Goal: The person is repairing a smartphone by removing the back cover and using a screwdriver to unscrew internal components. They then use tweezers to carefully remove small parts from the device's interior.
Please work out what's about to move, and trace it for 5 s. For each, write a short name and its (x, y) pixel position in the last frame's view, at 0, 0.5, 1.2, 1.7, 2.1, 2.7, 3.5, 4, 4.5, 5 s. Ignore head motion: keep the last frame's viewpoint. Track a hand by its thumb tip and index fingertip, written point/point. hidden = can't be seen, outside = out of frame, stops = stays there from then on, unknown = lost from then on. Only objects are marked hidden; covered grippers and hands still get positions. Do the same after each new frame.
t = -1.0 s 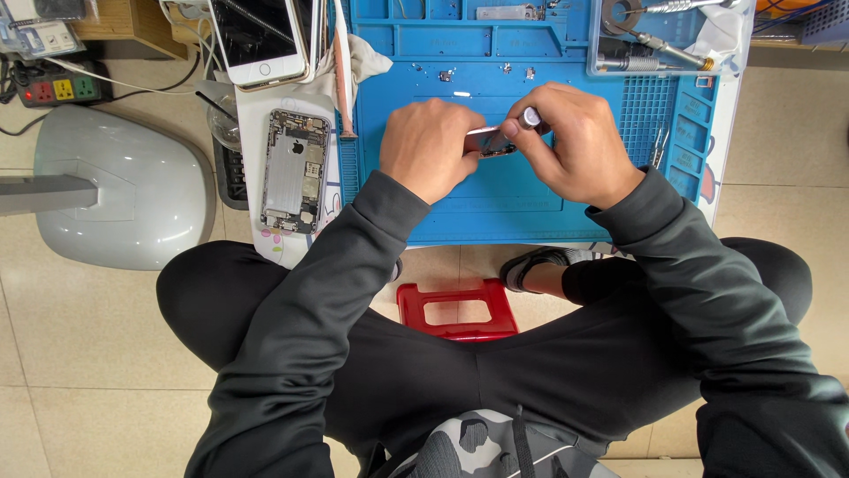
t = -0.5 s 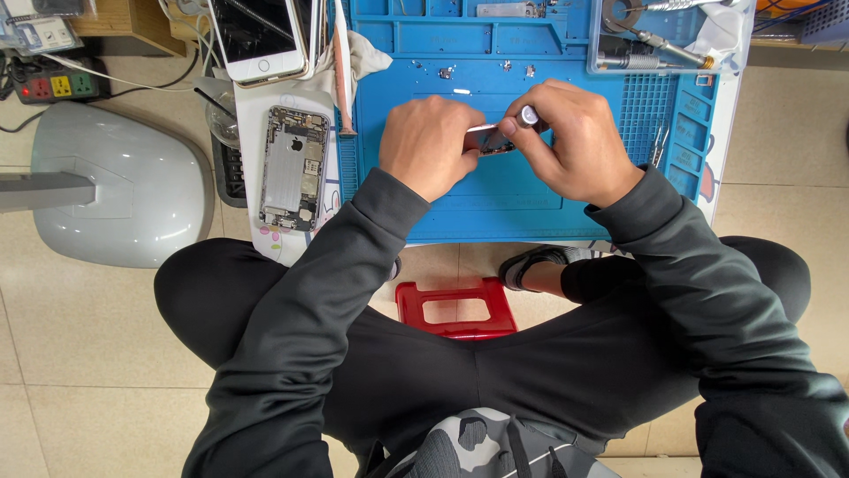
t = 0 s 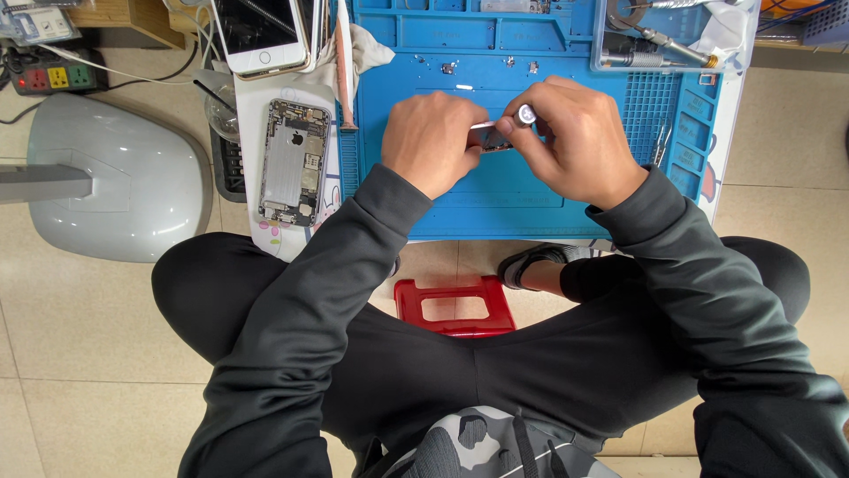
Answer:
white-edged phone screen assembly: (486, 135) (481, 139) (480, 137) (481, 137) (482, 136) (482, 136) (484, 137) (483, 136) (488, 137) (446, 149)
silver precision screwdriver: (520, 118) hidden hidden hidden hidden hidden hidden hidden hidden (488, 179)
left hand: (468, 140)/(462, 148) (467, 138)/(461, 141) (467, 133)/(458, 143) (470, 133)/(458, 142) (468, 136)/(467, 145) (466, 136)/(467, 145) (467, 135)/(469, 146) (465, 135)/(467, 146) (466, 136)/(463, 147) (433, 163)/(417, 168)
right hand: (505, 119)/(511, 126) (489, 118)/(489, 110) (496, 112)/(494, 113) (490, 114)/(493, 112) (501, 109)/(504, 108) (501, 110)/(503, 110) (505, 109)/(506, 110) (501, 111)/(503, 113) (521, 113)/(523, 117) (466, 174)/(472, 173)

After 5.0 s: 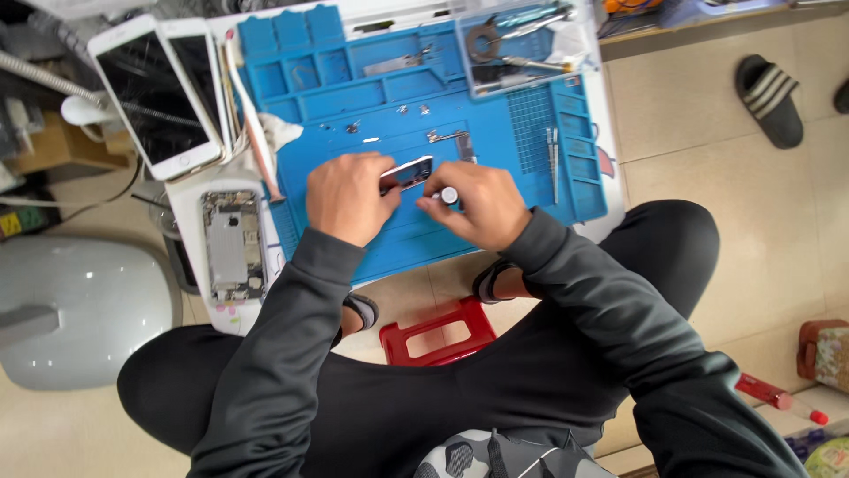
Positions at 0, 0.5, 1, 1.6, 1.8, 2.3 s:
white-edged phone screen assembly: (403, 174) (398, 174) (457, 157) stops
silver precision screwdriver: (443, 197) (444, 184) (513, 168) stops
left hand: (394, 187)/(378, 193) (391, 189)/(380, 187) (441, 168)/(439, 167) stops
right hand: (422, 194)/(428, 193) (422, 192)/(425, 184) (483, 165)/(488, 161) (473, 163)/(478, 160) stops

